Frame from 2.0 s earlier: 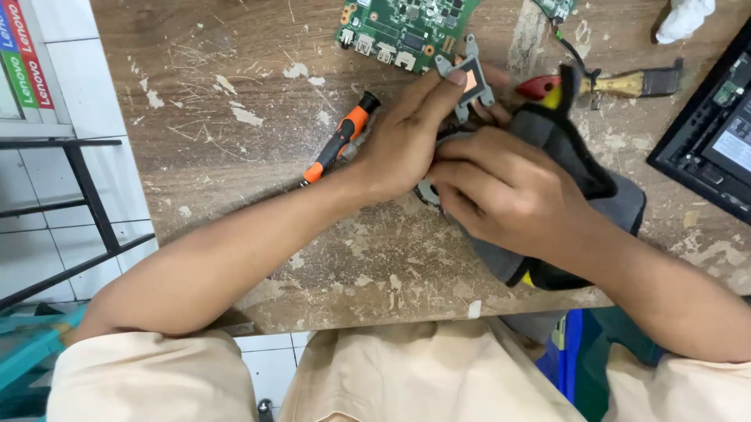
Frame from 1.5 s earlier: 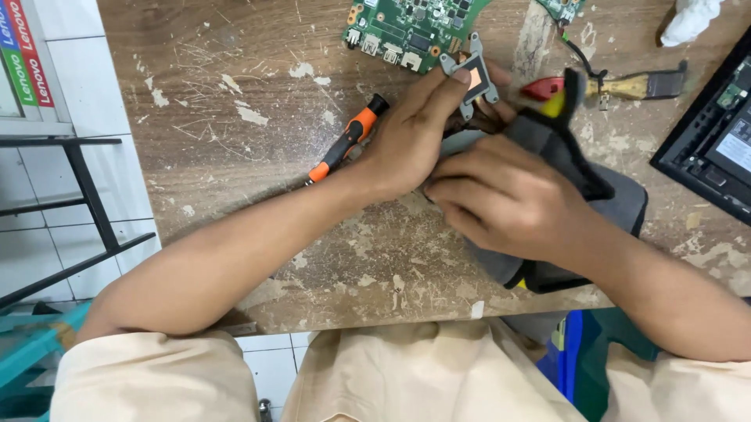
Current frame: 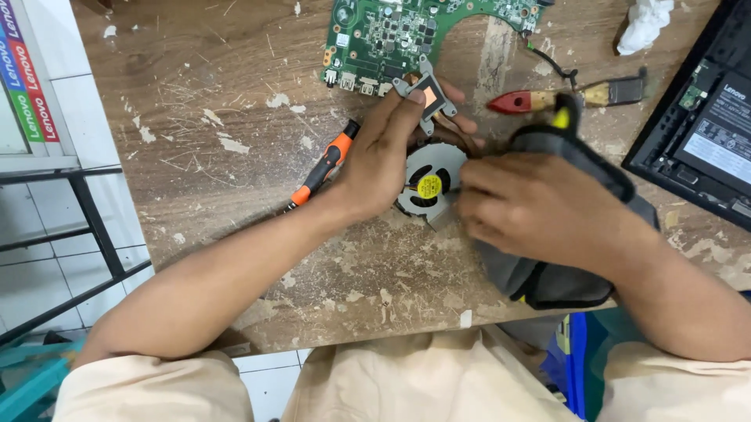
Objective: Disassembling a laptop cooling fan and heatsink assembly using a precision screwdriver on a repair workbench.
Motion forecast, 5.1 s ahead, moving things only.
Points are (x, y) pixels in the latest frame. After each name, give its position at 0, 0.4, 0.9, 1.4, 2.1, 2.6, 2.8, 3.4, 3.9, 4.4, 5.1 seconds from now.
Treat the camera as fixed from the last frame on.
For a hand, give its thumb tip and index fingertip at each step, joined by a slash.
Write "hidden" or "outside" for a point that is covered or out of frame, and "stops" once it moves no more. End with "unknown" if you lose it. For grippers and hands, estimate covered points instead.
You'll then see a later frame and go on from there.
laptop cooling fan and heatsink assembly: (435, 164) (436, 165) (437, 167) (429, 174) (441, 171) (445, 169) (451, 173) (466, 188) (474, 189) (473, 192) (465, 193)
grey and yellow cleaning cloth: (575, 217) (566, 223) (567, 206) (543, 210) (610, 201) (703, 156) outside stops
green laptop motherboard: (405, 33) (405, 33) (405, 33) (405, 33) (405, 33) (405, 33) (405, 33) (427, 26) (412, 40) (401, 54) (392, 42)
left hand: (418, 92)/(456, 103) (419, 92)/(459, 102) (425, 95)/(467, 105) (416, 89)/(468, 109) (428, 94)/(465, 106) (423, 114)/(476, 72) (440, 116)/(490, 128) (456, 173)/(501, 87) (469, 139)/(462, 141) (454, 141)/(447, 108) (448, 134)/(430, 114)
right hand: (468, 218)/(476, 225) (453, 231)/(466, 230) (456, 199)/(462, 191) (439, 179)/(442, 168) (577, 107)/(576, 95) outside/(743, 9) (549, 105)/(560, 76) (616, 75)/(586, 53) (591, 88)/(591, 60) (527, 203)/(504, 160) (526, 211)/(484, 156)

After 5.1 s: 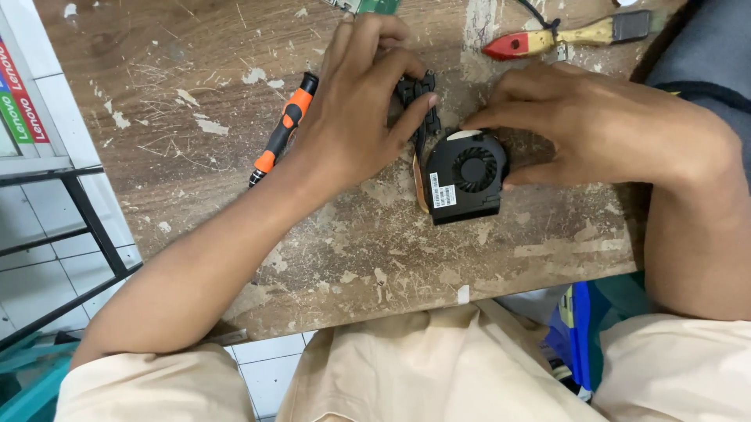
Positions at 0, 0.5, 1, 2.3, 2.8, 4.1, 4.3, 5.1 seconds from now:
grey and yellow cleaning cloth: (706, 76) (707, 121) (708, 176) (565, 200) (534, 193) (535, 209) (548, 220) (554, 241)
green laptop motherboard: (370, 5) outside stops
left hand: (434, 101)/(414, 80) (454, 156)/(446, 67) (430, 241)/(490, 126) (435, 236)/(489, 86) (439, 236)/(488, 78) (434, 233)/(483, 103) (431, 228)/(475, 121) (433, 231)/(477, 121)

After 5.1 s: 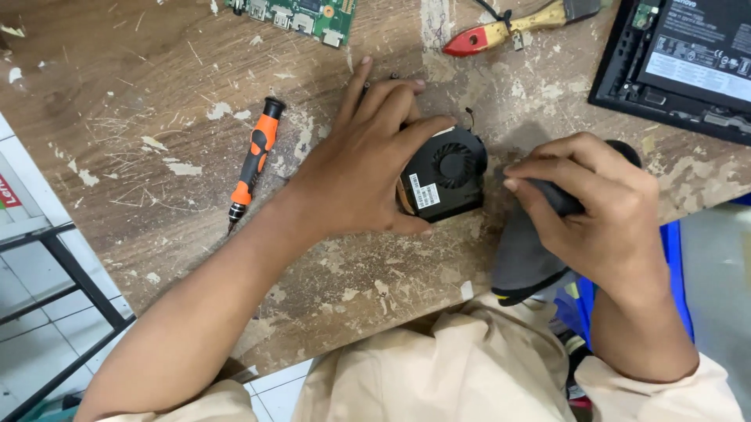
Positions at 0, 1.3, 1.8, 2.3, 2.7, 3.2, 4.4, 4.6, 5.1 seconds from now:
laptop cooling fan and heatsink assembly: (441, 171) (431, 173) (418, 188) (418, 180) (433, 167) (438, 169) (426, 182) (421, 167) (437, 178)
grey and yellow cleaning cloth: (546, 229) (533, 220) (516, 222) (518, 218) (542, 214) (559, 189) (559, 192) (552, 199) (553, 207)
left hand: (426, 234)/(450, 120) (428, 237)/(449, 118) (426, 239)/(448, 103) (428, 240)/(451, 96) (429, 237)/(455, 98) (426, 241)/(455, 99) (429, 240)/(453, 94) (427, 237)/(455, 98) (431, 248)/(463, 102)
right hand: (511, 175)/(507, 173) (465, 130)/(461, 126) (419, 163)/(423, 163) (428, 152)/(435, 155) (445, 218)/(445, 213) (485, 150)/(478, 150) (433, 143)/(436, 145) (424, 196)/(421, 196) (470, 178)/(467, 172)

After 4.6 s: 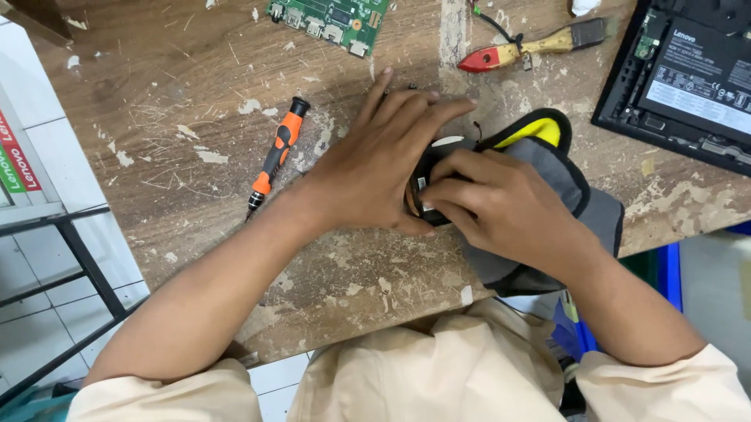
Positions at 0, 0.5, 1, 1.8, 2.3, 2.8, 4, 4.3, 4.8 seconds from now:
laptop cooling fan and heatsink assembly: (432, 170) (446, 181) (440, 180) (448, 181) (429, 195) (449, 183) (443, 170) (447, 179) (437, 187)
grey and yellow cleaning cloth: (552, 199) (553, 210) (557, 208) (557, 218) (545, 203) (562, 234) (681, 126) (685, 91) (685, 91)
left hand: (433, 239)/(468, 108) (436, 249)/(474, 112) (434, 248)/(472, 113) (434, 248)/(472, 112) (436, 248)/(474, 106) (435, 251)/(476, 110) (431, 232)/(468, 100) (452, 226)/(466, 121) (426, 209)/(420, 158)
right hand: (432, 197)/(430, 196) (477, 183)/(475, 177) (463, 186)/(457, 180) (493, 172)/(486, 165) (433, 184)/(430, 182) (486, 216)/(478, 215) (656, 18)/(666, 6) (424, 112)/(421, 105) (296, 131)/(286, 121)

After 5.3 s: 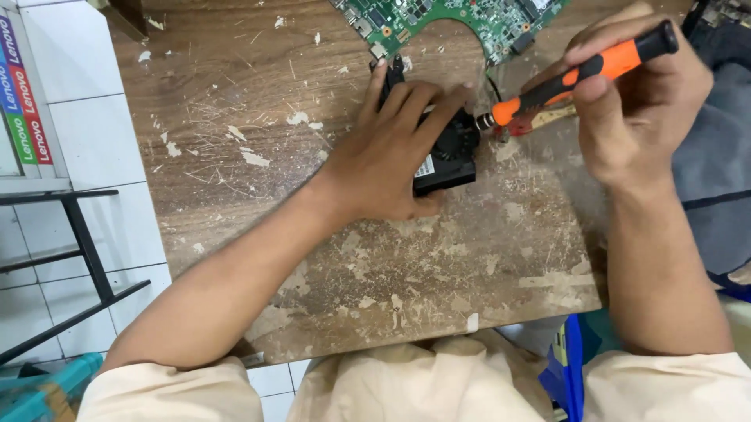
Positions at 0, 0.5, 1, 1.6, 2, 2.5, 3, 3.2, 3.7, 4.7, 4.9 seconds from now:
orange and black precision screwdriver: (577, 75) (537, 118) (536, 122) (522, 145) (502, 151) (508, 157) (515, 151) stops
green laptop motherboard: (446, 12) outside stops
left hand: (446, 208)/(466, 92) (446, 201)/(467, 112) (437, 207)/(460, 111) (440, 205)/(461, 112) (437, 203)/(460, 113) (437, 204)/(460, 113) (440, 200)/(461, 114) (438, 200)/(460, 114) (442, 199)/(458, 116) (445, 193)/(466, 130) (444, 194)/(467, 130)
right hand: (584, 85)/(576, 56) (525, 130)/(572, 82) (523, 152)/(562, 91) (498, 174)/(532, 113) (485, 176)/(513, 140) (476, 175)/(514, 136) (489, 181)/(516, 124) (500, 164)/(517, 124) (506, 160)/(523, 119) (510, 159)/(513, 120) (483, 168)/(517, 116)

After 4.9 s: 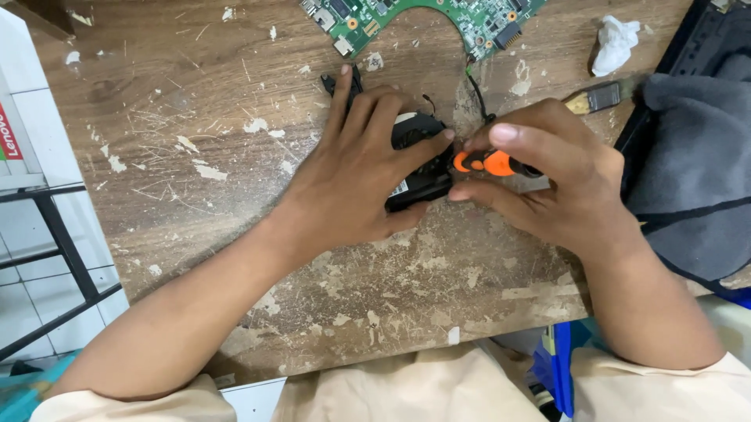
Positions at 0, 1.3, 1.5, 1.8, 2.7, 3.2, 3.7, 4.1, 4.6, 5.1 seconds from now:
right hand: (462, 183)/(497, 133) (474, 180)/(498, 131) (470, 175)/(501, 140) (463, 188)/(489, 140) (483, 177)/(503, 105) (483, 177)/(490, 133) (484, 178)/(495, 133) (482, 162)/(511, 120) (476, 172)/(494, 133) (491, 170)/(514, 117)

